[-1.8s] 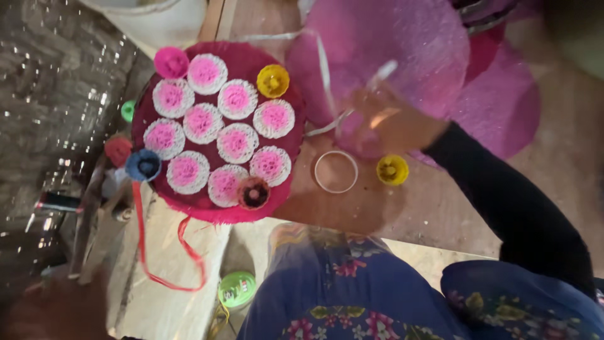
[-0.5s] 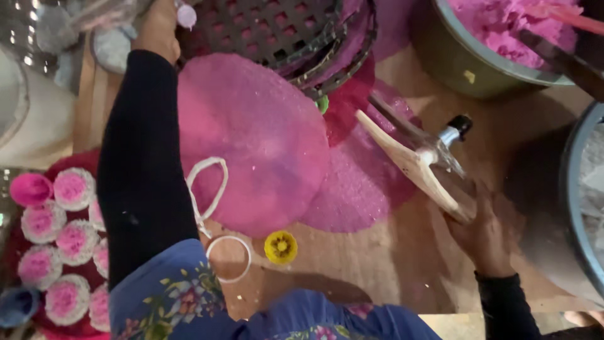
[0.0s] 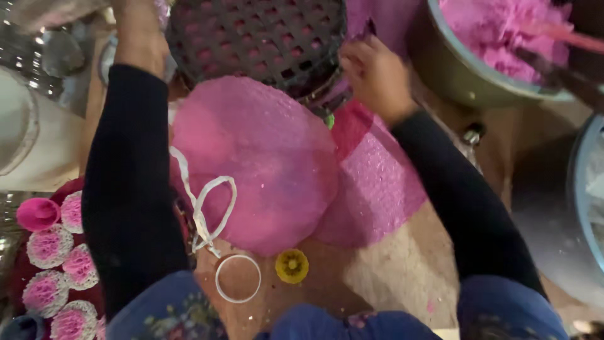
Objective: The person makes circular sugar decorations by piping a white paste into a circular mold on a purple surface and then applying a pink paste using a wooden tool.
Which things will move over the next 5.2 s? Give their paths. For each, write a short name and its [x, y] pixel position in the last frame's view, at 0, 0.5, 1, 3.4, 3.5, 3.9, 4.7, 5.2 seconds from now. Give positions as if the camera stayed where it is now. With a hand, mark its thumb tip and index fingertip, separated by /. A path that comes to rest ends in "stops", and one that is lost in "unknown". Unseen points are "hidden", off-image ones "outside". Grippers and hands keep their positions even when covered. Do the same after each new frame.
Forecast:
light wooden press plunger: hidden hidden hidden hidden hidden [403, 252] [403, 252] [438, 232]
dark wooden press barrel with metal nozzle: [470, 140] [470, 140] [470, 140] [470, 140] [470, 140] [470, 140] [470, 140] [469, 179]
wooden press with red can barrel: [66, 11] [85, 73] [106, 231] hidden hidden hidden hidden hidden
dark woven bamboo tray: [257, 33] [264, 49] [389, 219] outside outside outside outside [305, 337]
round purple mesh sheet: [255, 165] [255, 165] [255, 165] [355, 249] [365, 257] [367, 286] [362, 296] [362, 296]
yellow plastic mold cup: [292, 266] [292, 266] [292, 266] [292, 266] [292, 266] [292, 266] [252, 234] [271, 226]
left hand: outside [114, 68]/[123, 58] [132, 232]/[118, 217] [353, 334]/[356, 319] [364, 339]/[365, 329] outside [239, 249]/[232, 240] [314, 258]/[283, 246]
right hand: [346, 64]/[346, 56] [303, 55]/[316, 41] [464, 278]/[488, 278] unknown

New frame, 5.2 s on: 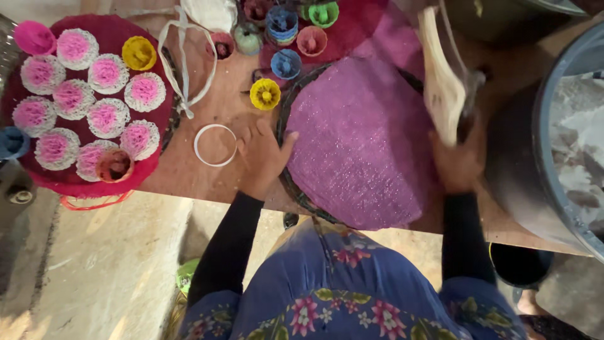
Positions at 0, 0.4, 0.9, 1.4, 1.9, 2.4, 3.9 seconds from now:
light wooden press plunger: [444, 85] [422, 110] [450, 104] [369, 136] [216, 147] [219, 140] [219, 138]
dark wooden press barrel with metal nozzle: [470, 80] [451, 100] [486, 81] [351, 109] [208, 148] [214, 148] [195, 134]
dark woven bamboo tray: [288, 165] [281, 180] [221, 179] stops
white plastic ring: [215, 144] [215, 144] [204, 159] [283, 179] [273, 171] stops
left hand: [298, 136]/[268, 119] [280, 164]/[268, 168] [234, 173]/[228, 163] [288, 201]/[292, 193] [182, 78]/[222, 56] [201, 81]/[230, 102] [207, 99]/[222, 118]
right hand: [431, 133]/[476, 108] [418, 151]/[462, 126] [445, 140]/[501, 118] [399, 180]/[417, 144] [384, 203]/[372, 184] [369, 172]/[360, 193] [334, 178]/[367, 207]

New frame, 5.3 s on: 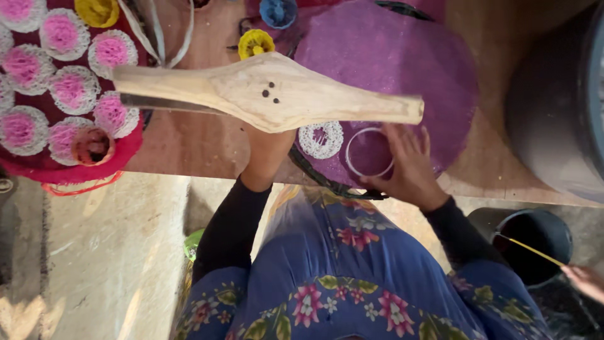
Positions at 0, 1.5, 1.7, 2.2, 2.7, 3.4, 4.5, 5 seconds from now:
light wooden press plunger: [271, 92] [458, 85] [420, 58] [336, 18] [326, 19] outside outside outside
dark wooden press barrel with metal nozzle: [175, 104] [361, 194] [325, 206] [319, 170] [316, 164] [398, 95] [397, 57] [388, 80]
white plastic ring: [370, 153] hidden [341, 151] stops
long wooden spatula: hidden outside outside outside outside outside outside [485, 81]
left hand: [301, 105]/[285, 85] [376, 154]/[387, 108] [374, 148]/[380, 89] [324, 120]/[315, 93] [313, 109]/[300, 80] [434, 47]/[432, 18] [419, 20]/outside [409, 38]/[392, 12]
right hand: [364, 184]/[382, 123] [527, 32]/[511, 30] [475, 93]/[477, 82] outside outside outside [421, 137]/[454, 86] [476, 141]/[488, 111]

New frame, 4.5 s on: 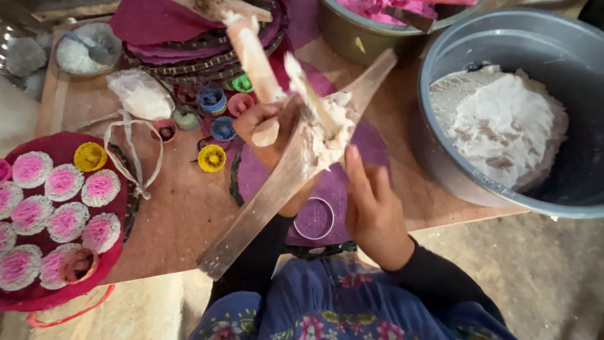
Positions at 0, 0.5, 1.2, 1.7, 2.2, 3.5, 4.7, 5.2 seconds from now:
light wooden press plunger: [262, 80] [272, 92] [286, 84] [323, 204] [417, 173] [376, 182] [358, 201] [337, 210]
dark wooden press barrel with metal nozzle: [316, 142] [322, 156] [181, 133] [200, 176] [300, 201] [330, 202] [316, 206] [298, 215]
long wooden spatula: [316, 104] [366, 144] [473, 135] [470, 126] [470, 126] hidden hidden hidden
left hand: [321, 121]/[305, 113] [325, 130]/[311, 118] [305, 151]/[289, 138] [306, 163]/[289, 149] [322, 199]/[308, 180] [217, 152]/[264, 136] [253, 167]/[269, 176] [232, 174]/[250, 182]
right hand: [359, 188]/[358, 150] [399, 182]/[396, 160] [488, 152]/[488, 137] [364, 174]/[344, 166] [429, 197]/[423, 137] [455, 215]/[439, 226] [390, 212]/[412, 227] [369, 219]/[396, 238]

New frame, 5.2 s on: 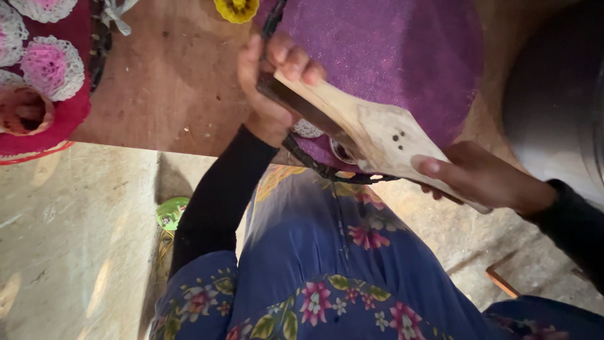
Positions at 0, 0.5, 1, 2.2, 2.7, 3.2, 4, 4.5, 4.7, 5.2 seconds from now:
light wooden press plunger: [387, 137] [458, 114] [288, 45] [397, 26] [389, 29] [348, 15] [319, 2] [230, 7] [251, 12] [464, 102]
dark wooden press barrel with metal nozzle: [330, 127] [389, 101] [178, 61] [348, 39] [341, 43] [288, 15] [191, 24] [118, 30] [137, 39] [382, 123]
white plastic ring: [349, 144] [359, 140] [369, 137] [318, 41] [318, 41] [318, 41] [365, 50] [387, 55] [372, 72] [374, 70]
left hand: [248, 34]/[277, 58] [396, 143]/[391, 109] [319, 99]/[293, 69] outside outside unknown
right hand: [419, 159]/[431, 184] [417, 170]/[411, 143] [365, 165]/[372, 102] [441, 57]/[408, 89] [418, 52]/[425, 90] [379, 43]/[406, 76] [339, 66]/[335, 34] [367, 80]/outside [371, 82]/[400, 17] outside

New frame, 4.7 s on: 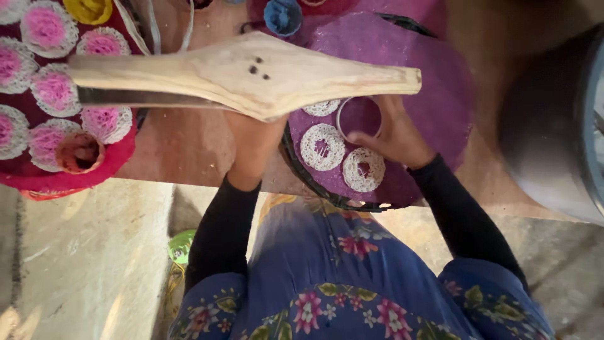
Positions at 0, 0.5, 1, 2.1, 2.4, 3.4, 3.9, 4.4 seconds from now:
light wooden press plunger: [255, 74] [434, 149] [472, 225] [406, 69] [370, 80] outside outside outside
dark wooden press barrel with metal nozzle: [160, 98] [362, 168] [385, 165] [362, 211] [349, 214] [460, 120] [450, 92] [354, 55]
long wooden spatula: hidden outside outside outside outside [555, 143] [515, 122] [594, 111]
left hand: [291, 98]/[262, 74] [393, 145]/[400, 125] [355, 200]/[368, 177] [371, 165]/[375, 142] [341, 164]/[348, 141] [488, 97]/[497, 80] [482, 59]/[436, 18] [410, 82]/[392, 29]
right hand: [361, 127]/[383, 73] [502, 13]/outside [482, 235]/[501, 230] outside outside outside/[599, 158] [552, 200]/[566, 175] [602, 189]/[595, 173]

